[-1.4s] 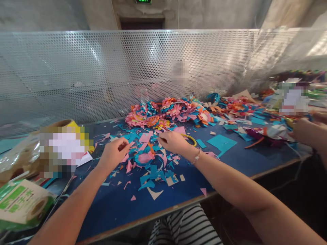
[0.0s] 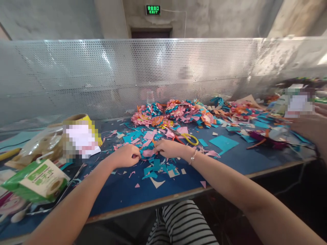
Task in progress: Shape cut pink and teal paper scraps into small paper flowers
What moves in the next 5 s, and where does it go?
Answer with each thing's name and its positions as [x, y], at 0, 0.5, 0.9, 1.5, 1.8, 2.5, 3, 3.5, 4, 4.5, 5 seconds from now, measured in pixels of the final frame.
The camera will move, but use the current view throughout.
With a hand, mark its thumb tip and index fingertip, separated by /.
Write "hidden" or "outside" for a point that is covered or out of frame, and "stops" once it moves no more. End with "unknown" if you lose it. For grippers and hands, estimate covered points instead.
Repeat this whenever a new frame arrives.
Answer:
small pink paper piece: hidden hidden hidden hidden hidden hidden [132, 130] [125, 137] [155, 133] [189, 133] [238, 136]
teal paper flower with pink centre: [148, 153] [149, 153] [155, 152] [155, 152] [155, 152] [155, 152] [155, 152] [155, 152] [155, 152] hidden hidden
left hand: [138, 158]/[140, 163] [137, 150]/[133, 149] [132, 145]/[132, 146] [131, 142]/[131, 140] [124, 145]/[125, 141] [135, 143]/[134, 142] [127, 132]/[130, 130] [121, 139]/[124, 137] [149, 131]/[151, 130] [183, 134]/[182, 131] [168, 140]/[169, 139]
right hand: [161, 151]/[153, 156] [159, 151]/[156, 153] [162, 148]/[160, 152] [167, 137]/[164, 141] [166, 139]/[164, 142] [165, 141]/[164, 145] [166, 140]/[164, 142] [167, 140]/[164, 143] [165, 133]/[164, 132] [192, 136]/[193, 136] [241, 137]/[242, 139]

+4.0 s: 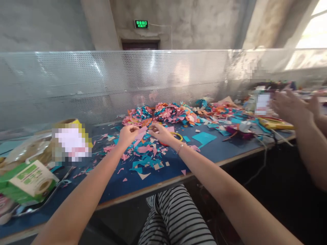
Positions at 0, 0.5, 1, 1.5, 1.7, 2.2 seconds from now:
small pink paper piece: [142, 133] [170, 130] [212, 130] [209, 132] stops
left hand: [136, 131]/[139, 130] [165, 131]/[164, 129] [153, 138]/[154, 137] [154, 140]/[155, 139] [155, 141]/[156, 140] [155, 141]/[156, 142]
right hand: [150, 132]/[150, 131] [172, 132]/[174, 132] [213, 130]/[215, 133] [211, 133]/[213, 134] stops

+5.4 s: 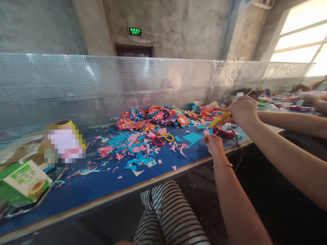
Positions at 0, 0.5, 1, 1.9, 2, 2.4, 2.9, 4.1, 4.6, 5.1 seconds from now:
small pink paper piece: hidden [207, 133] [204, 135] [187, 138] [186, 140] [182, 139] [182, 139] [176, 141] [172, 143] [176, 138]

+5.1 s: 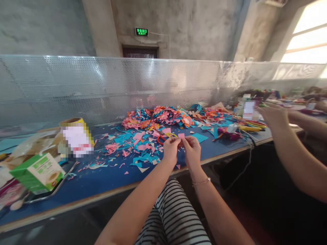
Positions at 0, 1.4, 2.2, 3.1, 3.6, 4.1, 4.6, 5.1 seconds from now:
small pink paper piece: [181, 137] [189, 131] [206, 134] [207, 133] [211, 134] [216, 136] [216, 137] [217, 138]
pink paper scrap: hidden [166, 131] hidden [138, 137] stops
left hand: [184, 137]/[180, 139] [165, 132]/[165, 133] [130, 135]/[130, 139] [139, 146]/[139, 144] stops
right hand: [183, 138]/[185, 138] [188, 131]/[191, 133] [206, 133]/[209, 135] [205, 132]/[210, 134] [211, 134]/[214, 135] [216, 133]/[224, 139] [216, 134]/[225, 139] [217, 135]/[226, 140]

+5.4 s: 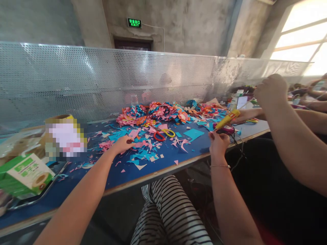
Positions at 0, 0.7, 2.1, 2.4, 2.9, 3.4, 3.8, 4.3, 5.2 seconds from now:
small pink paper piece: [212, 134] [211, 136] [145, 126] [144, 125] hidden hidden hidden hidden hidden
teal paper flower with pink centre: [138, 144] [138, 144] [131, 131] [134, 132] stops
left hand: [136, 144]/[134, 143] [135, 145]/[134, 144] [128, 133]/[123, 132] [129, 133]/[128, 131] [132, 133]/[132, 130] [133, 134]/[134, 131] [131, 134]/[133, 131] [132, 133]/[133, 131] [131, 135]/[132, 134]
right hand: [212, 131]/[220, 135] [212, 133]/[219, 137] [145, 125]/[148, 124] [145, 124]/[146, 124] [140, 128]/[136, 128] [139, 132]/[134, 131] stops

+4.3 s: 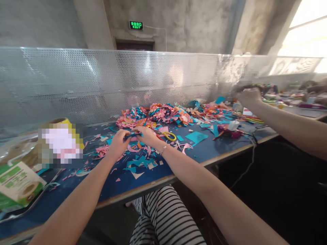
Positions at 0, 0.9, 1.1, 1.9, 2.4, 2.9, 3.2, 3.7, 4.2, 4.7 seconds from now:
teal paper flower with pink centre: [133, 137] [132, 138] [132, 139] [132, 138] [133, 139] [134, 140] [133, 139] [133, 139] [142, 128] [141, 136]
left hand: [130, 137]/[131, 135] [129, 139]/[130, 138] [129, 139]/[130, 138] [129, 139]/[129, 138] [132, 138]/[128, 138] [134, 138]/[129, 138] [133, 137]/[128, 136] [132, 137]/[127, 136] [125, 139]/[120, 137] [121, 145]/[122, 146]
right hand: [138, 135]/[131, 131] [136, 136]/[130, 134] [135, 137]/[131, 136] [136, 136]/[130, 134] [134, 138]/[131, 132] [135, 135]/[133, 133] [133, 137]/[133, 132] [135, 135]/[135, 133] [146, 130]/[146, 125] [147, 135]/[142, 131]

